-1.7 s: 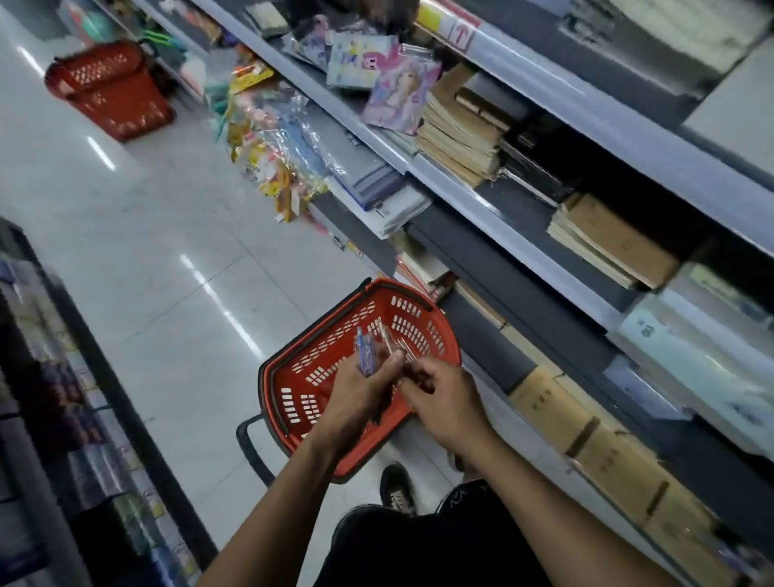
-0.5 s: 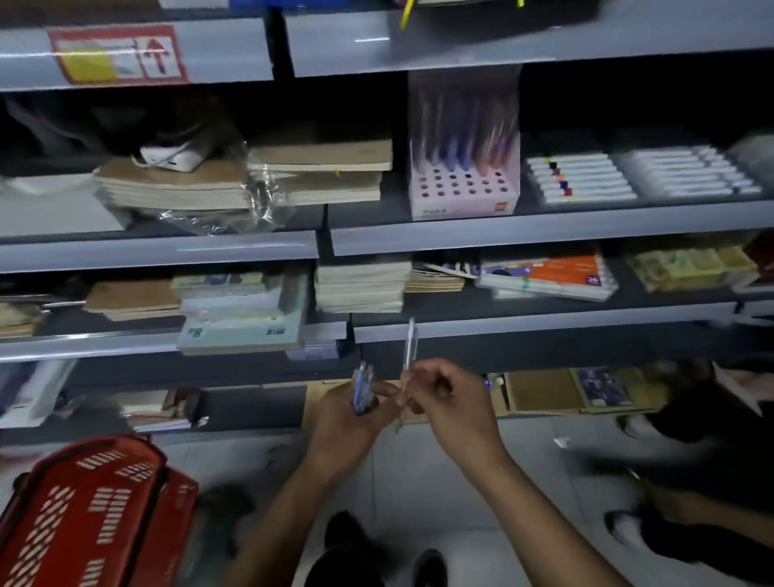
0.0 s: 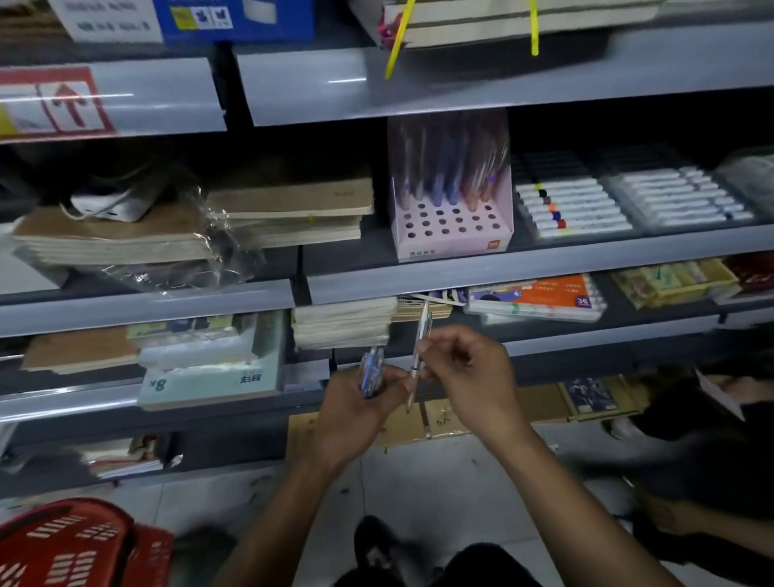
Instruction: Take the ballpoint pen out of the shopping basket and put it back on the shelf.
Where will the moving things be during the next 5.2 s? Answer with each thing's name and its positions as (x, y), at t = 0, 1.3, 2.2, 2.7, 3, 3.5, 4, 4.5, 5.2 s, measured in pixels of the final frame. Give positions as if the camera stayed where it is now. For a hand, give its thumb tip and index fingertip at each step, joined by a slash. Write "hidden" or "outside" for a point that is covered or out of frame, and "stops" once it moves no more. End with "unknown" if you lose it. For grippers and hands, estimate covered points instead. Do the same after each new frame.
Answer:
white ballpoint pen: (418, 351) (442, 163) hidden hidden hidden (427, 173) stops
blue ballpoint pen: (369, 372) (413, 267) (411, 266) (411, 266) (404, 263) (399, 263) (420, 261) (470, 189) (445, 191)
blue ballpoint pen: (376, 372) hidden hidden hidden hidden hidden hidden (402, 253) (404, 259)
left hand: (408, 379)/(413, 383) (409, 278)/(413, 228) (409, 278)/(415, 230) (409, 279)/(415, 231) (424, 264)/(417, 247) (377, 232)/(417, 266) (404, 231)/(426, 256) (414, 247)/(412, 253) (403, 267)/(413, 259)
right hand: (422, 347)/(422, 343) (462, 158)/(464, 187) (450, 153)/(458, 179) (438, 168)/(446, 197) (434, 175)/(429, 185) (437, 231)/(430, 232) (421, 250)/(424, 253) (475, 174)/(485, 160) (452, 166)/(452, 178)

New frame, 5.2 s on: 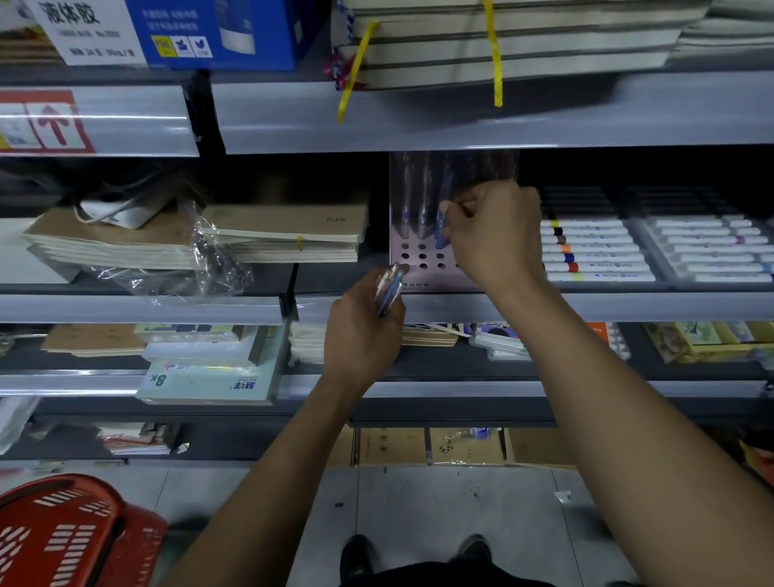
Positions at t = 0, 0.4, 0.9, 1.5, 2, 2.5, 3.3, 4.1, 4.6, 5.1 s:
blue ballpoint pen: (389, 290) (384, 296) (398, 301) (479, 216) (467, 221) (462, 218) (465, 212) stops
pink ballpoint pen: hidden hidden hidden hidden hidden (397, 272) (470, 263) (531, 199) (512, 220) (519, 207)
pink ballpoint pen: hidden hidden hidden hidden hidden (385, 276) (413, 261) (421, 288) (422, 286) (437, 268)
left hand: (392, 297)/(402, 291) (389, 272)/(386, 286) (395, 277)/(408, 281) (394, 275)/(403, 274) (397, 284)/(408, 271) (389, 291)/(395, 289) (419, 270)/(428, 282) (421, 298)/(438, 264) (424, 288)/(437, 273) (424, 285)/(438, 284)
right hand: (451, 198)/(452, 210) (463, 214)/(459, 209) (408, 270)/(402, 280) (513, 186)/(509, 187) (487, 185)/(485, 195) (475, 198)/(476, 204) (474, 255)/(471, 244) (543, 186)/(534, 191) (516, 207)/(510, 209) (459, 272)/(457, 270)

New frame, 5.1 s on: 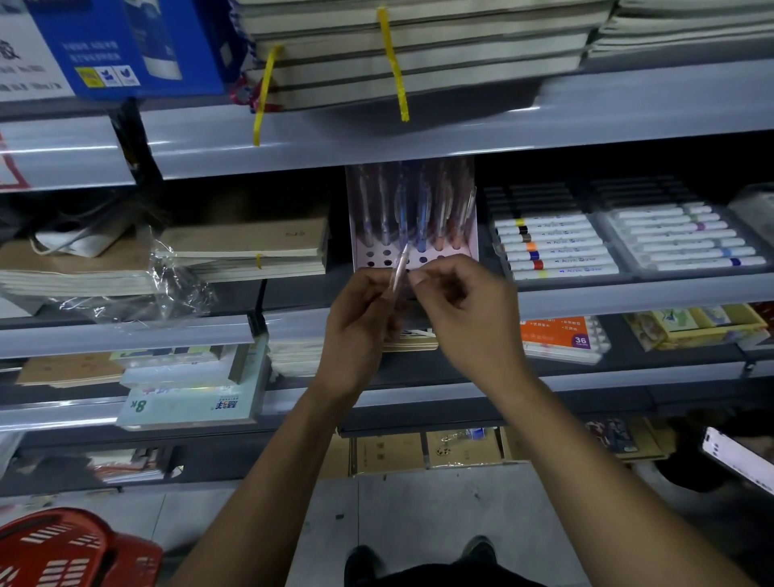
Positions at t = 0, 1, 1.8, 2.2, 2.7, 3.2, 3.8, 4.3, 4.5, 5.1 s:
pink ballpoint pen: (398, 276) (467, 226) (445, 235) (445, 227) (441, 228) hidden hidden hidden hidden hidden
left hand: (387, 293)/(400, 292) (401, 316)/(409, 278) (401, 317)/(408, 276) (399, 317)/(406, 285) (320, 378)/(328, 371) (109, 546)/(112, 536) outside outside outside outside
right hand: (418, 278)/(416, 277) (482, 221)/(482, 218) (456, 211)/(450, 217) (454, 232)/(453, 233) (379, 351)/(385, 353) (184, 492)/(197, 488) outside outside outside (67, 581)/(75, 584)

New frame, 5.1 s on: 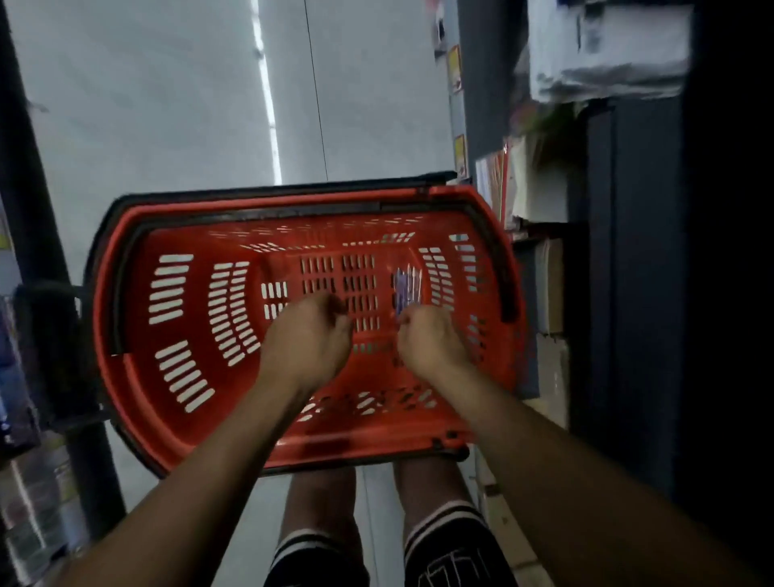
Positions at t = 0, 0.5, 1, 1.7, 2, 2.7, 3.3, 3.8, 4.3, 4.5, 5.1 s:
blue ballpoint pen: (397, 292) (397, 292) (355, 286) (333, 291) (345, 291) (344, 290) (328, 286) stops
blue ballpoint pen: hidden (401, 282) (401, 282) (400, 285) (346, 302) (349, 290) (332, 286) (336, 283) hidden hidden hidden
white ballpoint pen: (409, 287) (409, 287) (409, 287) (409, 287) (409, 287) (407, 280) (340, 279) (339, 277) (337, 277) stops
white ballpoint pen: (415, 287) (415, 287) (415, 287) (415, 287) (415, 287) (415, 287) (415, 287) (398, 280) (330, 304) (332, 290) (337, 276)
white ballpoint pen: (420, 287) (420, 287) (420, 287) (420, 287) (420, 287) (420, 287) (420, 287) (420, 287) (420, 287) (418, 283) (391, 275)
left hand: (343, 312)/(346, 312) (342, 297)/(348, 308) (355, 293)/(357, 297) (336, 293)/(347, 298) (344, 286)/(361, 297) (353, 286)/(362, 289) (345, 287)/(346, 289) (351, 291)/(346, 294) (339, 284)/(346, 305) (343, 280)/(344, 299) (351, 283)/(347, 296)
right hand: (408, 325)/(402, 329) (399, 307)/(404, 314) (363, 312)/(368, 319) (400, 297)/(409, 303) (346, 310)/(347, 317) (409, 296)/(418, 298) (391, 290)/(388, 294) (395, 293)/(399, 299) (374, 298)/(373, 301) (409, 300)/(421, 299) (386, 289)/(389, 295)

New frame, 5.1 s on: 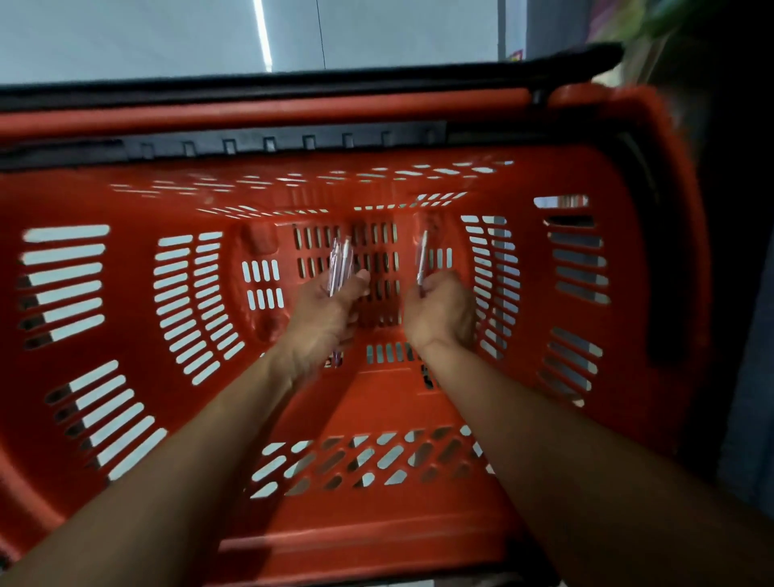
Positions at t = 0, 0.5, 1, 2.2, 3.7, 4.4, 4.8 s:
blue ballpoint pen: (334, 269) (300, 333) hidden hidden hidden hidden hidden
white ballpoint pen: (341, 266) (301, 414) hidden hidden hidden hidden hidden
left hand: (367, 273)/(361, 292) (387, 348)/(396, 410) unknown
right hand: (414, 279)/(417, 286) (406, 371)/(418, 383) unknown

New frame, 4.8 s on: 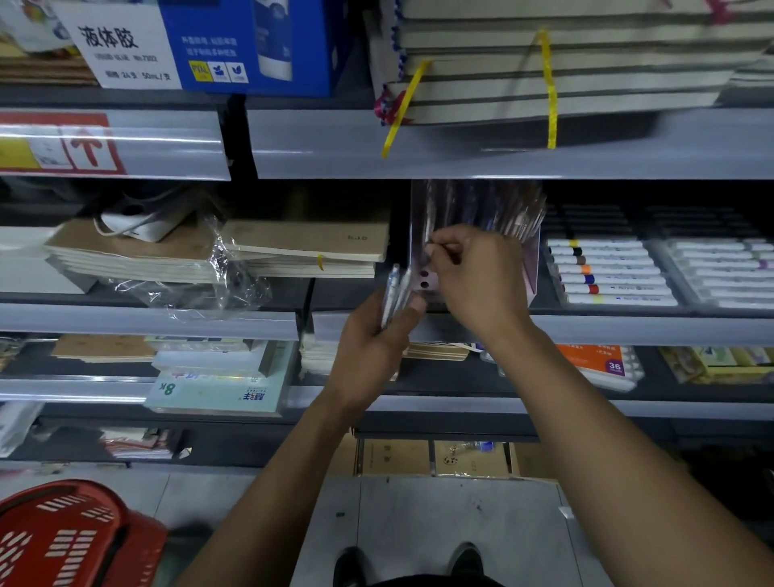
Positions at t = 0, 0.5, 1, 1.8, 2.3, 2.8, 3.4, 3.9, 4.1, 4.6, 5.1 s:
blue ballpoint pen: (391, 297) (372, 284) (374, 286) (406, 306) (398, 303) (375, 278) (368, 280) (406, 301) (404, 298) (389, 293) (415, 294)
blue ballpoint pen: hidden (378, 286) (379, 287) (411, 306) (404, 303) (385, 282) (376, 283) (409, 301) (408, 298) (406, 300) (436, 316)
white ballpoint pen: (402, 297) (387, 280) (386, 281) (419, 305) (413, 300) (411, 280) (450, 262) (434, 247) (429, 250) (428, 235) (428, 235)
white ballpoint pen: hidden (396, 326) (449, 256) (449, 238) (447, 230) stops
left hand: (418, 299)/(423, 312) (401, 306)/(394, 326) (392, 295)/(385, 320) (405, 315)/(413, 299) (416, 312)/(420, 315) (395, 293)/(402, 305) (384, 295)/(399, 294) (403, 312)/(414, 301) (402, 310)/(414, 310) (409, 322)/(425, 297) (428, 311)/(436, 308)
right hand: (436, 243)/(430, 238) (409, 293)/(408, 294) (465, 236)/(472, 223) (459, 210)/(461, 218) (457, 248)/(452, 252) (418, 285)/(412, 290) (463, 238)/(462, 243) (449, 223)/(449, 225) (434, 225)/(435, 231) (444, 268)/(435, 266) (448, 305)/(447, 302)

